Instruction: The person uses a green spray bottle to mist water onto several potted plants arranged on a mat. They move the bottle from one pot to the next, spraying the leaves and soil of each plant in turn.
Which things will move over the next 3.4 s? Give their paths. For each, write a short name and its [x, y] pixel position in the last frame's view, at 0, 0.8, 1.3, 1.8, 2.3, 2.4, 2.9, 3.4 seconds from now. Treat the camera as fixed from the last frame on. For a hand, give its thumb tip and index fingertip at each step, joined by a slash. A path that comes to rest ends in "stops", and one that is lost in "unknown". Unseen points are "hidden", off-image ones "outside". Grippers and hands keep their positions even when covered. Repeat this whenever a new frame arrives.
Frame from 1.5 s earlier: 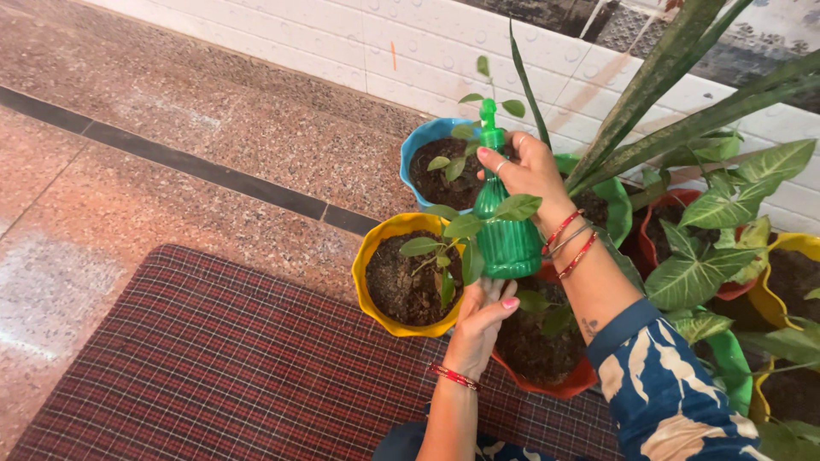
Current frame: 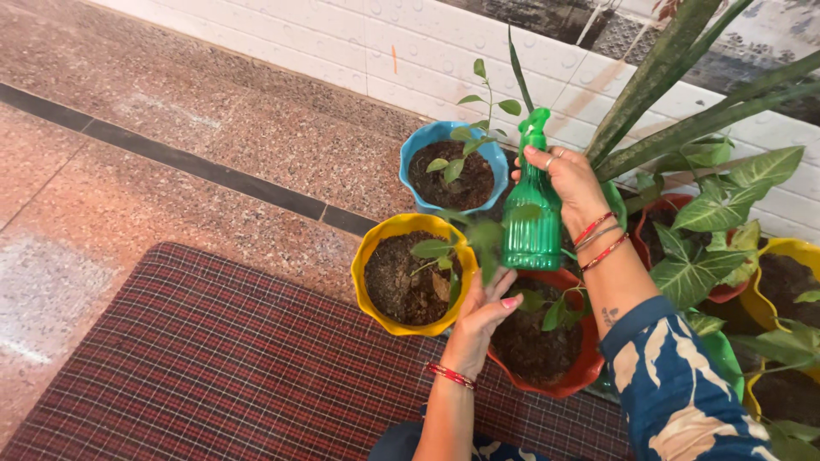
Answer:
green spray bottle: [532, 205] [531, 195] [566, 226] [587, 222] [616, 239] [620, 240] [662, 216] [675, 231]
left hand: [507, 303]/[491, 257] [511, 301]/[499, 249] [522, 312]/[519, 257] [530, 323]/[518, 255] [537, 329]/[538, 266] [544, 340]/[544, 268] [573, 354]/[572, 264] [673, 404]/[628, 291]
right hand: [529, 150]/[524, 157] [538, 137]/[538, 143] [590, 163]/[590, 164] [623, 166]/[616, 169] [666, 189]/[657, 188] [673, 183]/[659, 183] [707, 150]/[679, 154] [704, 170]/[684, 172]

